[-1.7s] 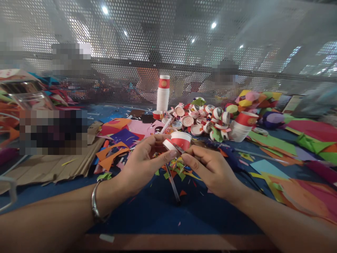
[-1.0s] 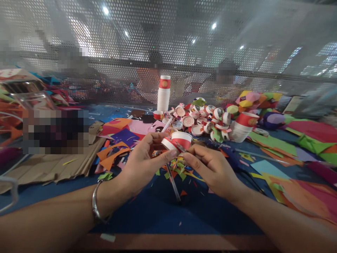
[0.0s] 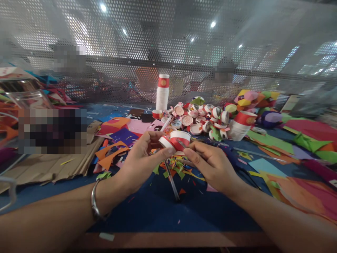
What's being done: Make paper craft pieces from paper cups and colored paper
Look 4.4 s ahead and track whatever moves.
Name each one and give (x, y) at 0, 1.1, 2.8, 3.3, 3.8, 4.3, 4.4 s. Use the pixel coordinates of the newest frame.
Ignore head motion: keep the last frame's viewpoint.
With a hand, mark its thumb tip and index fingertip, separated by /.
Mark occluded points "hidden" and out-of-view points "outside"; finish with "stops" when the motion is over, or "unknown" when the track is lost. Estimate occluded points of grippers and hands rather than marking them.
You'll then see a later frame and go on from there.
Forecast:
red and white paper cup body: (180, 139) (178, 145) hidden hidden (245, 112) (245, 114) (245, 116)
white paper cup base: (167, 144) (158, 141) (163, 150) stops
small metal scissors: (185, 146) (193, 138) hidden hidden (264, 107) (258, 108) (258, 109)
left hand: (175, 147)/(168, 138) (157, 135)/(161, 129) (168, 144)/(170, 140) (168, 144)/(170, 140) (169, 143)/(173, 139) stops
right hand: (185, 150)/(189, 162) (187, 144)/(193, 144) unknown

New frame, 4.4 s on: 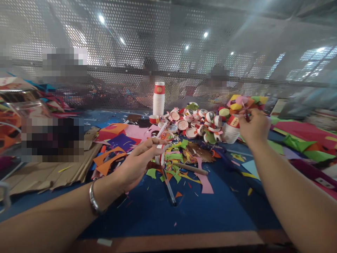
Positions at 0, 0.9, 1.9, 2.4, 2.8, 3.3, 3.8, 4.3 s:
white paper cup base: (160, 155) (162, 151) (163, 149) (164, 150) stops
small metal scissors: (247, 114) (219, 121) (178, 153) (176, 155) (178, 156) (178, 157) (177, 159) (181, 157)
left hand: (165, 148)/(168, 144) (165, 147)/(166, 141) (168, 158)/(167, 141) (169, 159)/(169, 142) stops
right hand: (241, 117)/(240, 115) (210, 122)/(214, 125) (176, 159)/(175, 159) (174, 161)/(177, 165) (176, 159)/(179, 166) (177, 161)/(185, 170) (176, 162)/(190, 172) (181, 157)/(191, 168)

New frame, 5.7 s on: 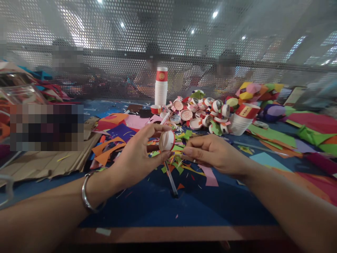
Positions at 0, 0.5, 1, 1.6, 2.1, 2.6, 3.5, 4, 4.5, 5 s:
white paper cup base: (167, 141) (165, 144) (170, 166) (170, 157) (169, 152) (168, 154) (170, 149) (174, 160) (181, 159) (175, 155)
small metal scissors: (183, 147) (185, 140) (185, 148) (186, 145) (185, 147) (184, 150) (188, 145) (186, 147) (194, 142) (196, 141)
left hand: (171, 152)/(171, 132) (170, 143)/(172, 145) (180, 163)/(175, 170) (172, 156)/(170, 162) (170, 154)/(173, 160) (171, 157)/(173, 164) (177, 150)/(175, 144) (175, 147)/(180, 156) (174, 160)/(183, 145) (176, 158)/(180, 149)
right hand: (181, 150)/(196, 162) (184, 147)/(192, 153) (177, 157)/(181, 160) (180, 155)/(185, 157) (180, 157)/(187, 159) (181, 157)/(193, 163) (179, 154)/(180, 153) (180, 156)/(181, 156) (181, 152)/(186, 149) (181, 148)/(185, 147)

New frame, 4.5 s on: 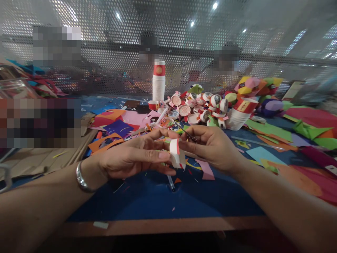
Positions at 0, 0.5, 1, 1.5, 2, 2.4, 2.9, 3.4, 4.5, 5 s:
white paper cup base: (176, 153) (171, 150) (164, 136) stops
small metal scissors: (190, 136) (192, 135) (182, 130) (178, 139) (176, 142) stops
left hand: (170, 155)/(179, 139) (172, 153)/(176, 144) (169, 148)/(168, 126) (167, 143)/(165, 123) (167, 144)/(165, 124) (167, 145)/(166, 126) (166, 146)/(166, 128) (166, 146)/(167, 126) (164, 147)/(171, 129) (164, 147)/(170, 129)
right hand: (177, 147)/(182, 144) (177, 142)/(181, 141) (182, 136)/(181, 137) (175, 146)/(175, 147) (174, 148)/(176, 152) (173, 149)/(175, 153) (174, 148)/(175, 153) (175, 149)/(178, 155) (176, 147)/(180, 157) (174, 147)/(181, 157)

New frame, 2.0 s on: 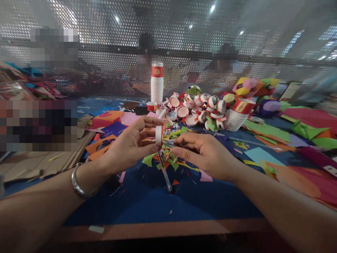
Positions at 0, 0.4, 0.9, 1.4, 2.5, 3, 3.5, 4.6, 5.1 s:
white paper cup base: (159, 136) (159, 137) (160, 137) (161, 137) (161, 138) (161, 138) (161, 138) (165, 159) (163, 161)
small metal scissors: (173, 144) (173, 146) (173, 146) (173, 145) (174, 145) (174, 146) (175, 146) (181, 145) (175, 146)
left hand: (164, 146)/(163, 126) (164, 148)/(163, 128) (164, 149)/(163, 130) (163, 148)/(165, 128) (162, 149)/(168, 132) (161, 149)/(168, 131) (160, 149)/(170, 130) (169, 142)/(170, 153) (167, 158)/(164, 162)
right hand: (171, 151)/(174, 154) (170, 151)/(172, 155) (171, 151)/(172, 156) (172, 151)/(175, 158) (173, 149)/(178, 159) (172, 149)/(179, 159) (173, 149)/(180, 160) (168, 155)/(175, 152) (168, 160)/(171, 158)

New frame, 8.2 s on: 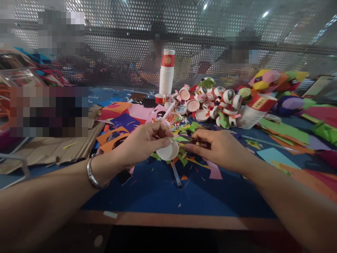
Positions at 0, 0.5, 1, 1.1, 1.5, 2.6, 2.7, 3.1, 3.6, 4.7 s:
white paper cup base: (167, 149) (162, 168) (159, 162) (159, 161) (157, 157) stops
small metal scissors: (192, 142) (192, 152) (191, 154) (191, 154) (193, 155) stops
red paper strip: (106, 129) (106, 129) (106, 129) (106, 129) (106, 129) (135, 120) (136, 121) (135, 114) (132, 106) (152, 125)
left hand: (173, 140)/(172, 137) (166, 158)/(170, 160) (158, 151)/(169, 156) (157, 151)/(169, 156) (144, 126)/(154, 128) (139, 127)/(138, 120) (137, 127)/(137, 120) (135, 117)/(136, 116) (134, 97)/(130, 100) (151, 119)/(151, 118)
right hand: (184, 147)/(197, 150) (184, 158)/(194, 157) (187, 159)/(191, 155) (187, 160)/(190, 155) (189, 162)/(188, 154) (190, 160)/(192, 154) (191, 160)/(193, 154) (192, 160)/(196, 156) (184, 156)/(193, 157) (201, 161)/(203, 164)

